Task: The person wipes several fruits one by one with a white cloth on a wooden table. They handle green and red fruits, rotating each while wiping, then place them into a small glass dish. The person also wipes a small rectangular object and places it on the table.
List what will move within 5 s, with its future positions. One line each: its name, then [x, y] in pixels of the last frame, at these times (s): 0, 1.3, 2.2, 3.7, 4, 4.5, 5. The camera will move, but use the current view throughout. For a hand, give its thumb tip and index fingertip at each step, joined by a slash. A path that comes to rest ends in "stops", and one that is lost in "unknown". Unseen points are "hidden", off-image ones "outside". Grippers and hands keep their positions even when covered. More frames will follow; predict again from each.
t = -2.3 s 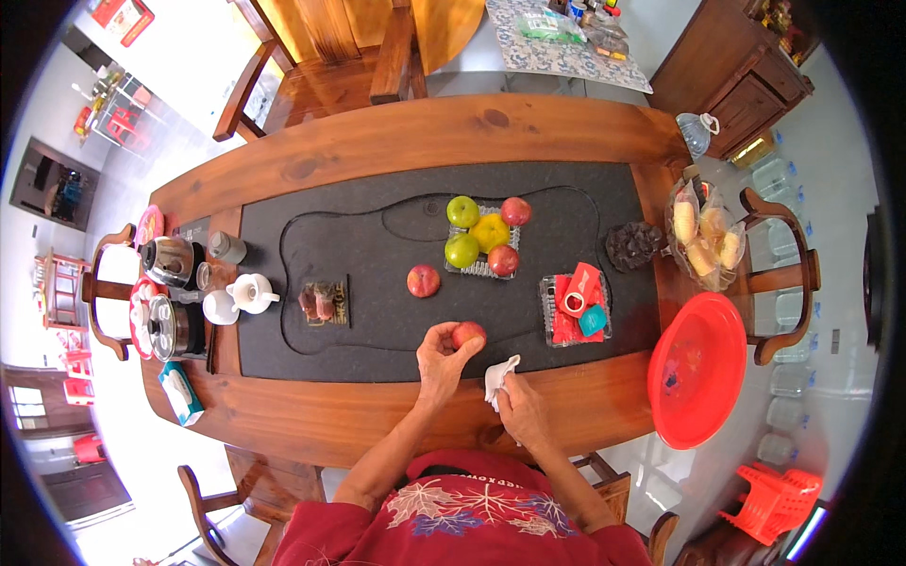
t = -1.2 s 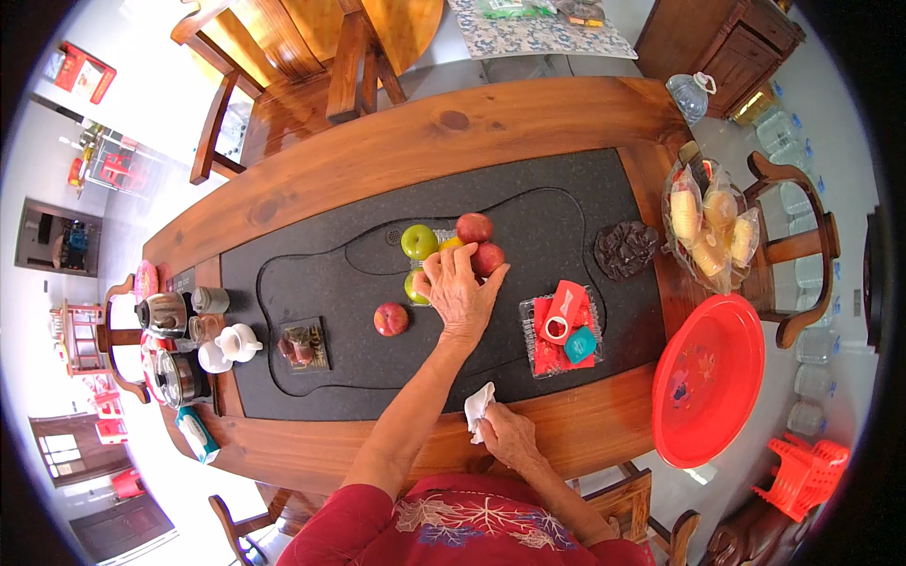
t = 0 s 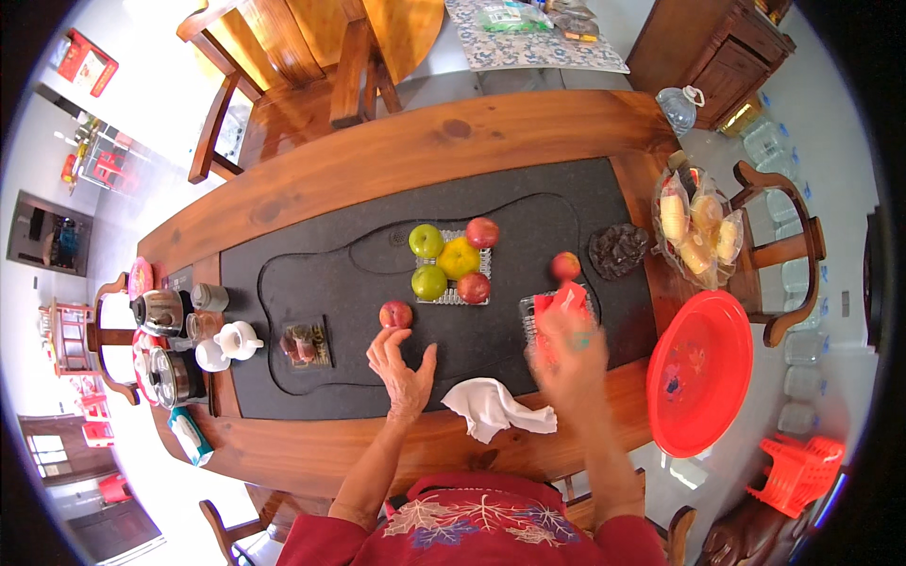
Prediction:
white cloth: [493, 409] [493, 409] [493, 409] [352, 432] [359, 409] [398, 484] [333, 439]
red apple: [565, 266] [495, 271] stops
red apple: [395, 316] [395, 316] [395, 316] hidden [381, 443] [380, 443] [354, 447]
left hand: [430, 349]/[408, 331] [475, 308]/[459, 279] [425, 342]/[388, 312] [407, 432]/[380, 392] [401, 448]/[368, 415] [392, 471]/[364, 426] [350, 464]/[356, 418]
right hand: [530, 352]/[537, 324] [489, 277]/[508, 256] [487, 284]/[517, 246] [389, 433]/[371, 415] [384, 412]/[378, 392] [417, 420]/[386, 410] [364, 455]/[362, 414]

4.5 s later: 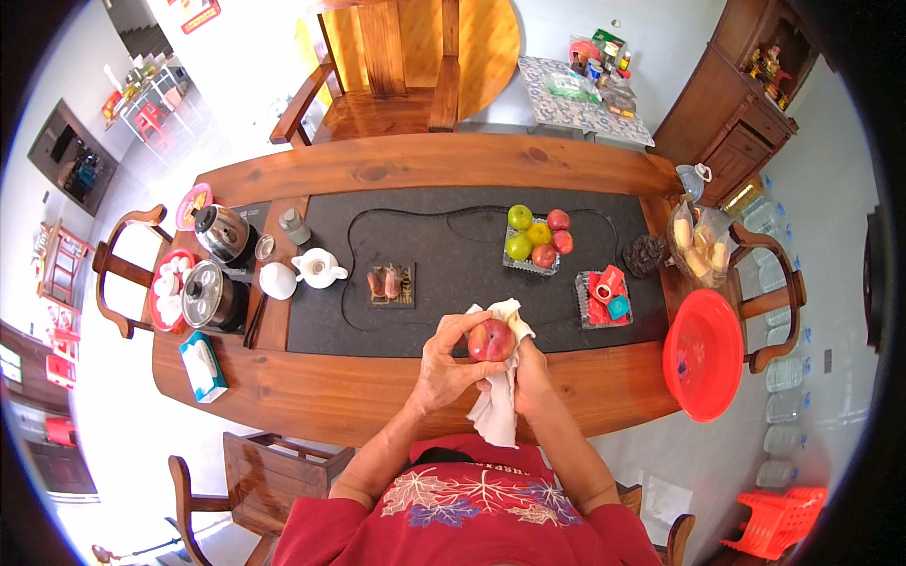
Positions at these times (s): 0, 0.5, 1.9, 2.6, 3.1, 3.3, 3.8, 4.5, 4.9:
white cloth: [498, 385] [493, 292] [498, 316] [482, 302] [492, 319] [479, 359] [509, 344] [524, 344] [540, 354]
red apple: [490, 341] [482, 328] [476, 337] [469, 332] [464, 329] [462, 315] [486, 336] [506, 301] [521, 300]
left hand: [501, 365]/[490, 314] [477, 343]/[482, 309] [457, 323]/[486, 317] [456, 317]/[482, 310] [441, 314]/[487, 309] [439, 312]/[472, 302] [470, 328]/[489, 320] [490, 295]/[505, 299] [519, 299]/[512, 285]
right hand: [519, 328]/[489, 324] [500, 326]/[495, 299] [510, 332]/[503, 311] [490, 347]/[480, 319] [500, 348]/[495, 321] [481, 332]/[475, 313] [502, 345]/[506, 328] [520, 368]/[518, 343] [525, 329]/[538, 288]

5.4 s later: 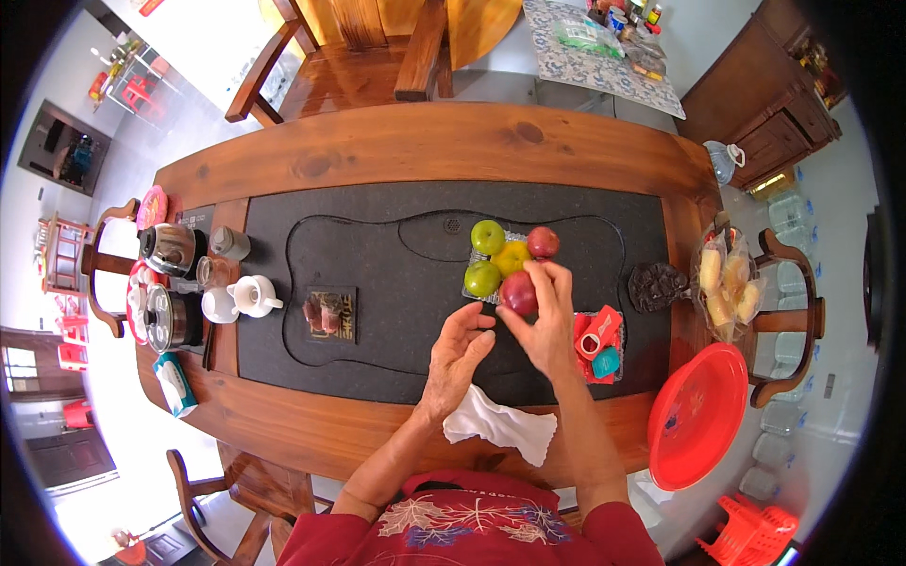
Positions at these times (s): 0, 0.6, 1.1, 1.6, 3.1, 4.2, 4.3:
white cloth: [498, 424] [498, 424] [498, 424] [484, 407] [332, 417] [347, 453] [347, 455]
red apple: [520, 293] [512, 261] stops
small brown figurine: [321, 313] [321, 313] [321, 313] [331, 309] [335, 414] [354, 453] [353, 450]
left hand: [490, 339]/[481, 306] [461, 352]/[460, 338] [442, 361]/[436, 347] [349, 313]/[321, 291] [319, 404]/[359, 374] [339, 435]/[359, 393] [338, 432]/[358, 391]
right hand: [504, 312]/[527, 266] [509, 281]/[522, 240] [506, 295]/[518, 251] [497, 427]/[494, 407] [386, 419]/[372, 400] [393, 449]/[384, 433] [391, 450]/[382, 438]

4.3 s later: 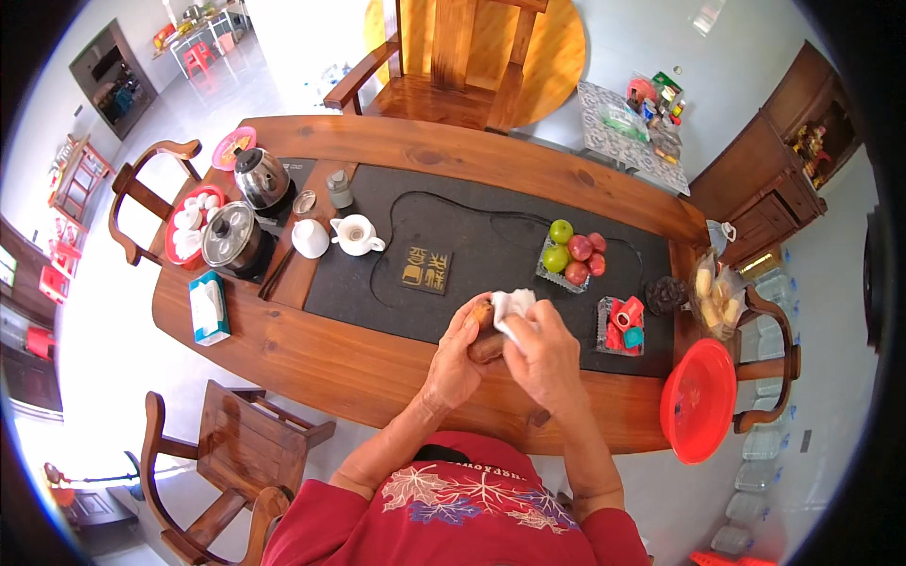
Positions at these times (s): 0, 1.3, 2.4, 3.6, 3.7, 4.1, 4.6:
white cloth: [511, 308] [467, 375] [473, 358] [474, 366] [495, 354] [480, 368] [526, 309]
small brown figurine: [487, 333] [467, 321] [467, 316] [466, 320] [469, 318] [469, 316] [479, 348]
left hand: [473, 319]/[486, 295] [456, 304]/[463, 286] [435, 304]/[449, 288] [438, 301]/[445, 299] [444, 300]/[450, 298] [440, 294]/[458, 296] [453, 323]/[476, 323]
right hand: [517, 336]/[514, 322] [483, 380]/[464, 360] [491, 384]/[481, 356] [483, 395]/[473, 372] [503, 380]/[499, 356] [489, 379]/[487, 368] [570, 299]/[567, 292]

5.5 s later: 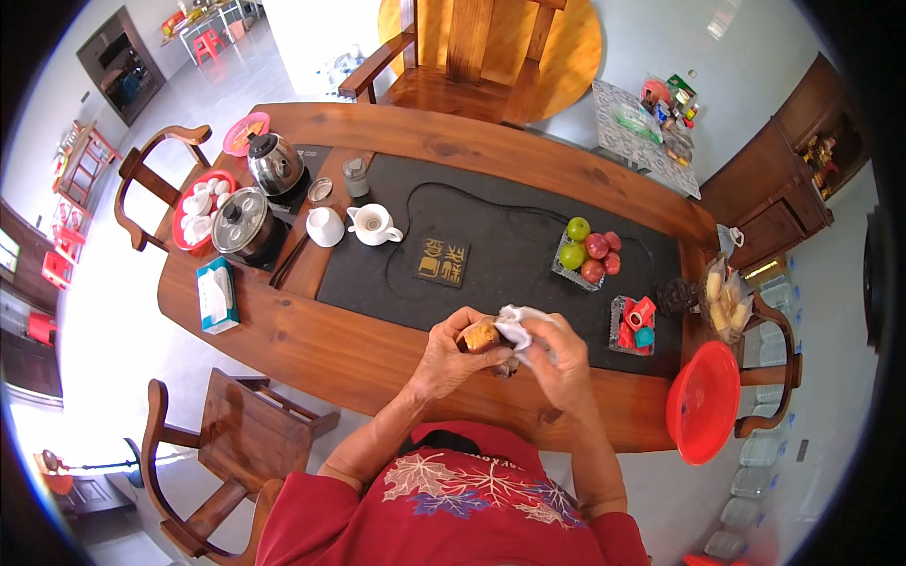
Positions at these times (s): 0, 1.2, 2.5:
white cloth: [518, 327] [514, 313] [417, 290]
small brown figurine: [486, 342] [492, 353] [395, 317]
left hand: [506, 352]/[498, 332] [496, 347]/[496, 317] [399, 316]/[386, 304]
right hand: [530, 344]/[520, 321] [523, 335]/[515, 316] [426, 307]/[417, 300]

